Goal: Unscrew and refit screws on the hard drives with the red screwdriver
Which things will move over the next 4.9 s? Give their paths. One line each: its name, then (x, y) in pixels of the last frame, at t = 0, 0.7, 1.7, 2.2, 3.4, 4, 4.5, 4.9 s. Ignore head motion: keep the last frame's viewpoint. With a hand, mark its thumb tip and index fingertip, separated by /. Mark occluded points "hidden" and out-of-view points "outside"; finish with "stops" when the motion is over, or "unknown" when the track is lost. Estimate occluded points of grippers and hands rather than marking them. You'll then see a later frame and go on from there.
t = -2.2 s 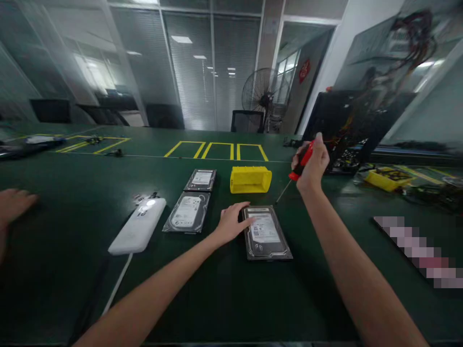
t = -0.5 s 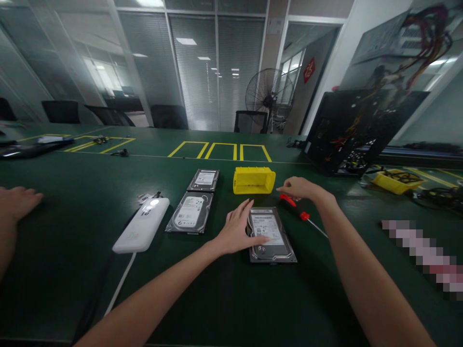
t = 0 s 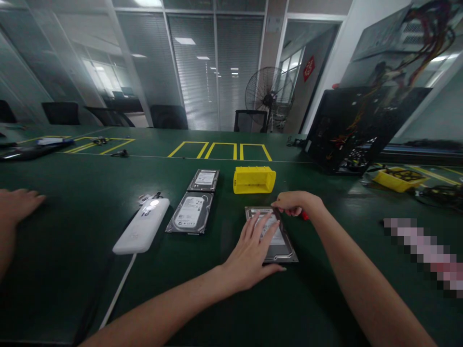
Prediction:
right hand: (274, 206)/(282, 213) (273, 205)/(276, 207) (277, 205)/(279, 211) (277, 207)/(277, 209) (254, 183)/(252, 181) (243, 207)/(244, 208) (245, 206)/(241, 207) (284, 204)/(291, 198)

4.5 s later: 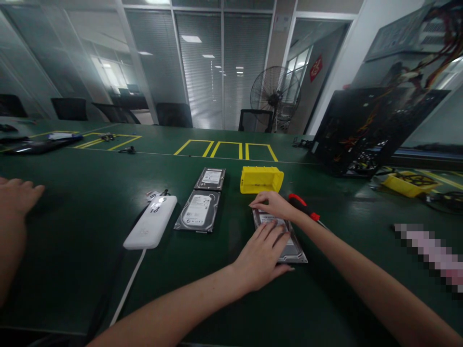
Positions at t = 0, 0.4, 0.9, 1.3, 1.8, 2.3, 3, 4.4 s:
red and black screwdriver: (310, 212) (313, 219) (282, 165) (284, 170) (279, 171) (277, 172) stops
right hand: (253, 206)/(249, 207) (292, 205)/(298, 199) (295, 132)/(293, 128) (289, 135)/(288, 144) (275, 141)/(276, 148) (273, 141)/(276, 148) (278, 140)/(268, 144) (290, 138)/(265, 147)

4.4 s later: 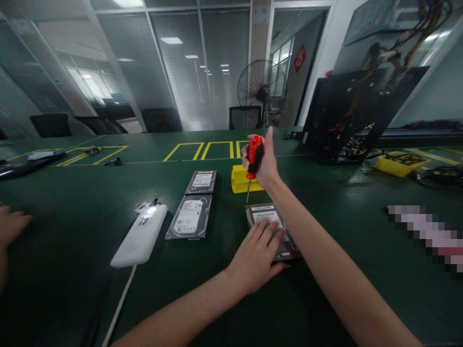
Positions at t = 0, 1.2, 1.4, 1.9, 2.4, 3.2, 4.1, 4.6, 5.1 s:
left hand: (288, 267)/(286, 232) (288, 266)/(286, 231) (288, 267)/(286, 231) (288, 267)/(285, 231) (288, 266)/(286, 231) (287, 266)/(285, 231) (288, 266)/(286, 231) (288, 252)/(274, 237) (242, 208)/(244, 205)
right hand: (270, 132)/(247, 143) (260, 134)/(242, 146) (257, 136)/(246, 141) (252, 138)/(251, 142) (255, 136)/(246, 144) (253, 137)/(249, 142) (255, 136)/(245, 144) (259, 135)/(243, 144) (250, 138)/(243, 139)

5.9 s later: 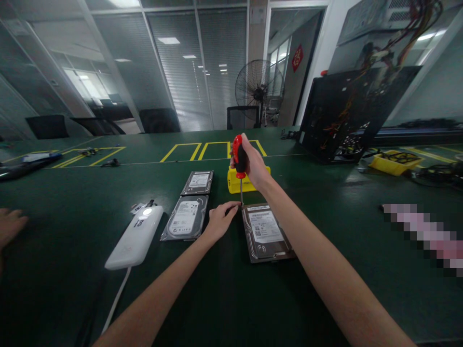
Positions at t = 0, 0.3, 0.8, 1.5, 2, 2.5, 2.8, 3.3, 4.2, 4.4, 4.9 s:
red and black screwdriver: (241, 171) (243, 171) (243, 171) (246, 170) (257, 163) (289, 160) (316, 200) (325, 218) (319, 220) (322, 219) (316, 217)
left hand: (236, 207)/(242, 204) (231, 209)/(241, 205) (230, 209)/(241, 204) (233, 209)/(242, 205) (242, 207)/(245, 205) (243, 199)/(244, 203) (252, 186)/(255, 188) (254, 183)/(254, 184) (240, 187)/(241, 187) (230, 184)/(231, 184) (210, 203)/(193, 182)
right hand: (246, 137)/(236, 149) (238, 142)/(241, 145) (246, 139)/(240, 148) (267, 133)/(241, 143) (273, 123)/(266, 131) (294, 121)/(293, 132) (303, 171)/(304, 176) (318, 191)/(317, 191) (307, 202)/(307, 191) (311, 205)/(304, 194) (285, 218)/(290, 190)

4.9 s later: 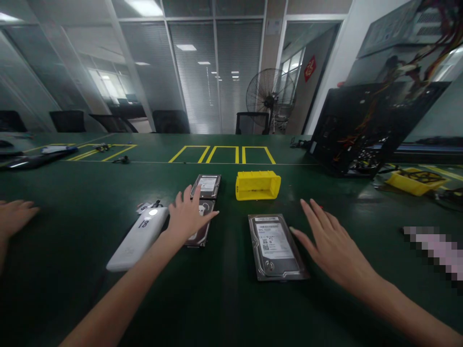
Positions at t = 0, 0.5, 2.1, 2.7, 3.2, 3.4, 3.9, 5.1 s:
red and black screwdriver: (333, 237) (325, 237) (325, 237) (332, 238) (314, 184) (306, 184) (304, 190) (296, 190)
dark-topped hard drive with white label: (276, 246) (274, 235) hidden (354, 194) stops
silver hard drive with white label: (194, 223) (192, 221) (273, 254) (276, 248) stops
left hand: (217, 209)/(200, 185) (214, 215)/(202, 195) (280, 296)/(273, 250) (291, 283)/(278, 249) (291, 283)/(280, 249) (291, 283)/(280, 249) (289, 284)/(280, 250) (287, 283)/(280, 250)
right hand: (295, 233)/(302, 202) (272, 265)/(274, 221) unknown

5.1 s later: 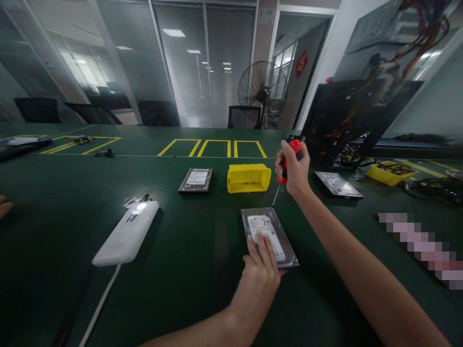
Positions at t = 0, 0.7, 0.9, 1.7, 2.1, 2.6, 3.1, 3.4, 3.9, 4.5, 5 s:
red and black screwdriver: (283, 175) (285, 175) (285, 174) (296, 212) (299, 215) (303, 220) stops
left hand: (276, 268)/(270, 239) (276, 268)/(270, 238) (276, 269)/(270, 238) (277, 270)/(270, 239) (276, 269)/(269, 239) (276, 270)/(270, 240) (275, 270)/(270, 240) (275, 270)/(269, 240) (275, 268)/(270, 239) (267, 264)/(269, 239) (267, 265)/(269, 239)
right hand: (284, 143)/(289, 151) (294, 141)/(294, 148) (305, 141)/(289, 149) (276, 199)/(278, 196) (276, 209)/(272, 209) stops

